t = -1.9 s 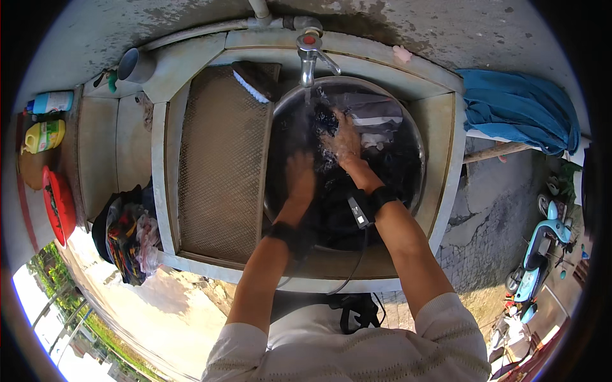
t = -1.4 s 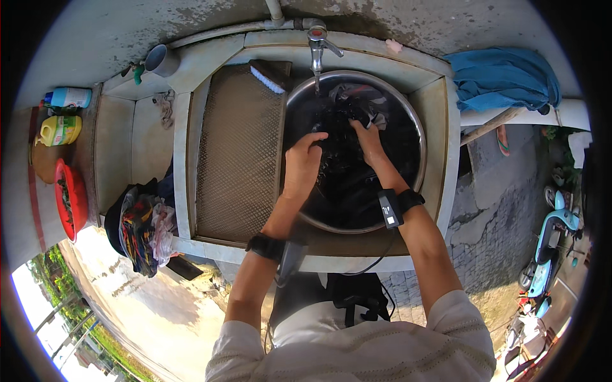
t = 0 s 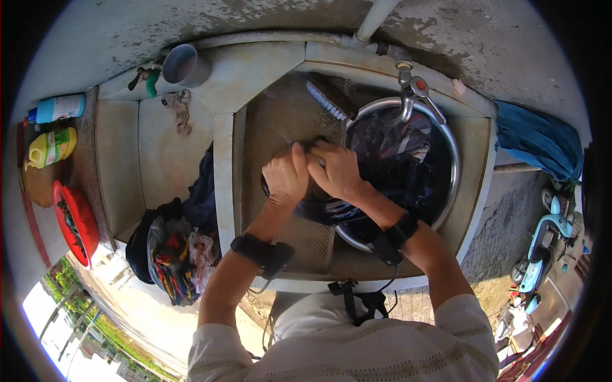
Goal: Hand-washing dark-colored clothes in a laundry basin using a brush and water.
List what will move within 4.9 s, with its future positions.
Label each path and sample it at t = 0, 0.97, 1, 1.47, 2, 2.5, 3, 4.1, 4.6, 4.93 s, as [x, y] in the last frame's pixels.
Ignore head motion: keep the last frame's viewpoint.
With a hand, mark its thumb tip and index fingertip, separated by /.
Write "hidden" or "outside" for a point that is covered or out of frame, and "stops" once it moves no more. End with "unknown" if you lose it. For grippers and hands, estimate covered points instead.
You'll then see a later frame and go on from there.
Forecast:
black garment: [320, 191] [384, 188] [384, 187] [374, 179] [394, 175] [494, 180] hidden [382, 183] [497, 182] [543, 166]
left hand: [299, 147]/[298, 154] [374, 182]/[373, 144] [373, 182]/[371, 143] [361, 168]/[358, 141] [379, 171]/[378, 152] [375, 209]/[370, 184] [402, 217]/[393, 189] [373, 165]/[348, 149] [407, 177]/[350, 146] [418, 146]/[391, 128]
right hand: [307, 162]/[312, 165] [380, 162]/[393, 136] [379, 160]/[392, 136] [386, 163]/[391, 141] [403, 156]/[403, 144] [577, 180]/[566, 159] unknown

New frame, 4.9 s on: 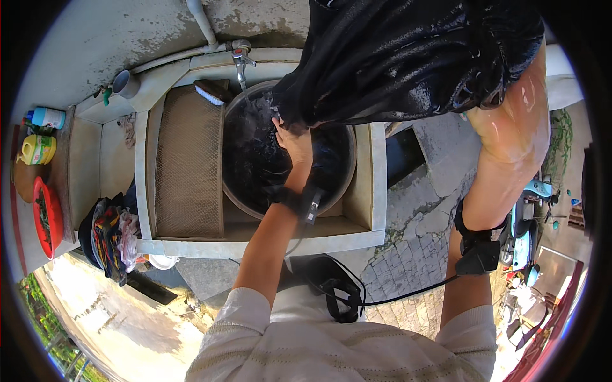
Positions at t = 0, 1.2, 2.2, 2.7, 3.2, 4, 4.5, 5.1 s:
black garment: [402, 62] [251, 102] [207, 177] [238, 161] [243, 153] [214, 162] [247, 149] [292, 159]
left hand: [318, 127]/[292, 118] [136, 89]/[143, 72] [200, 165]/[199, 163] [204, 163]/[201, 159] [199, 151]/[200, 151] [207, 172]/[200, 164] [198, 143]/[199, 146] [281, 141]/[270, 124]
right hand: [530, 27]/outside [415, 82]/[392, 74] [205, 160]/[211, 158] [204, 156]/[207, 154] [203, 148]/[207, 144] [206, 174]/[212, 161] [200, 144]/[207, 150] [279, 117]/[290, 103]

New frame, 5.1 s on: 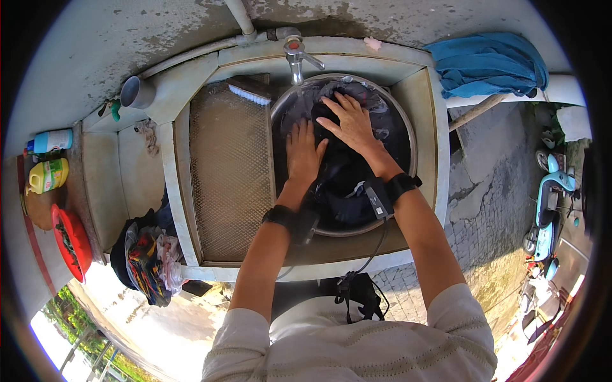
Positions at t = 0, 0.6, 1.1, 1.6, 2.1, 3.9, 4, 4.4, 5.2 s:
black garment: [339, 162] [342, 166] [343, 175] [360, 175] [334, 147] [451, 242] [330, 171] [297, 146] [125, 264]
left hand: [324, 140]/[309, 121] [312, 141]/[309, 133] [341, 191]/[310, 183] [350, 200]/[356, 180] [315, 150]/[296, 127] unknown
right hand: [322, 115]/[332, 97] [327, 118]/[337, 108] [370, 196]/[374, 167] [376, 152]/[374, 141] [343, 126]/[345, 98] [475, 188]/[510, 144] [437, 208]/[380, 141] [323, 165]/[323, 147] [274, 174]/[279, 160]

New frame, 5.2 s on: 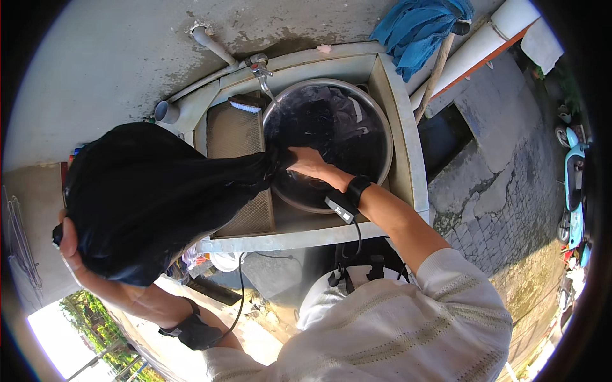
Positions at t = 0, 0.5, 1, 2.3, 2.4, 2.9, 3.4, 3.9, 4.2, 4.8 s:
black garment: [153, 196] [304, 144] [322, 127] [319, 140] [315, 128] [227, 104] [108, 176] [130, 192] [171, 202] [163, 194]
left hand: [68, 234]/[61, 212] [242, 167]/[229, 162] [296, 165]/[272, 141] [321, 147]/[302, 125] [313, 128]/[293, 108] [169, 118]/[163, 85] [39, 204]/[39, 189] [110, 206]/[104, 201] [162, 223]/[155, 222] [144, 208]/[139, 196]
right hand: [280, 164]/[287, 155] [306, 119]/[314, 77] [308, 140]/[300, 82] [329, 129]/[324, 111] [322, 123]/[313, 104] [281, 131]/[275, 57] [314, 180]/[318, 157] [295, 199]/[296, 185] [244, 236]/[234, 219] [323, 227]/[319, 203]

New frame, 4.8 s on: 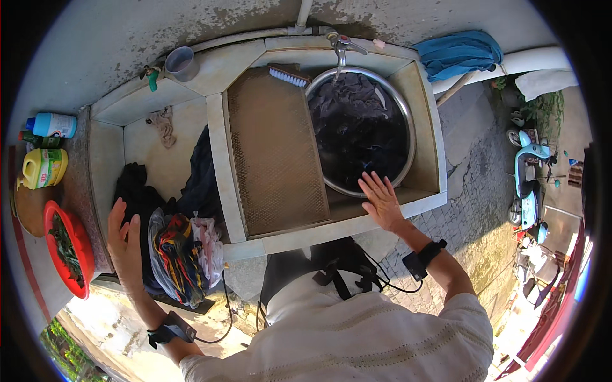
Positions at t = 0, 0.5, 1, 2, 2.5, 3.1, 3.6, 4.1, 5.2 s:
gray shirt with striped trim: [352, 97] [364, 98] [355, 116] [386, 121] [421, 131] [357, 138] [356, 133] [355, 139] [364, 139]
left hand: [131, 216]/[118, 199] [337, 118]/[328, 101] [339, 152]/[329, 140] [325, 135]/[316, 138] [306, 146]/[310, 158] [334, 124]/[317, 112] [318, 136]/[324, 139] [331, 173]/[324, 174] [338, 130]/[335, 126]
right hand: [357, 213]/[353, 190] [345, 121]/[351, 111] [378, 146]/[383, 139] [429, 101]/[420, 100] [476, 107]/[467, 103] [351, 115]/[349, 105] [363, 113]/[364, 95] [359, 106]/[360, 98] [361, 90]/[357, 96]

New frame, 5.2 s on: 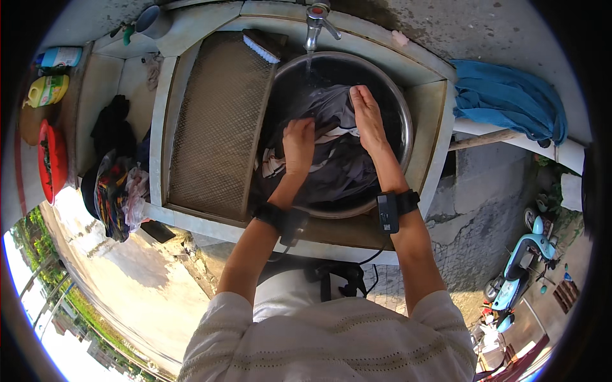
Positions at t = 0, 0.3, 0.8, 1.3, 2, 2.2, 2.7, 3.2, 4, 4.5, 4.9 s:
gray shirt with striped trim: [325, 148] [332, 149] [324, 139] [290, 147] [292, 153] [300, 150] [265, 143] [248, 164] [278, 144] [350, 127] [399, 139]
left hand: [310, 124]/[310, 118] [322, 123]/[319, 119] [323, 140]/[324, 131] [158, 163]/[149, 156] [318, 110]/[304, 115] [308, 102]/[292, 120] [233, 130]/[230, 109] [245, 206]/[240, 154] [325, 146]/[326, 126] [305, 109]/[308, 105] [380, 133]/[367, 108]
right hand: [352, 86]/[348, 93] [357, 101]/[349, 108] [307, 171]/[308, 168] [269, 189]/[274, 180] [341, 128]/[341, 126] [351, 120]/[355, 115] [287, 168]/[284, 160] [278, 127]/[280, 114] [340, 139]/[341, 115] [457, 82]/[452, 67] [538, 138]/[522, 100]

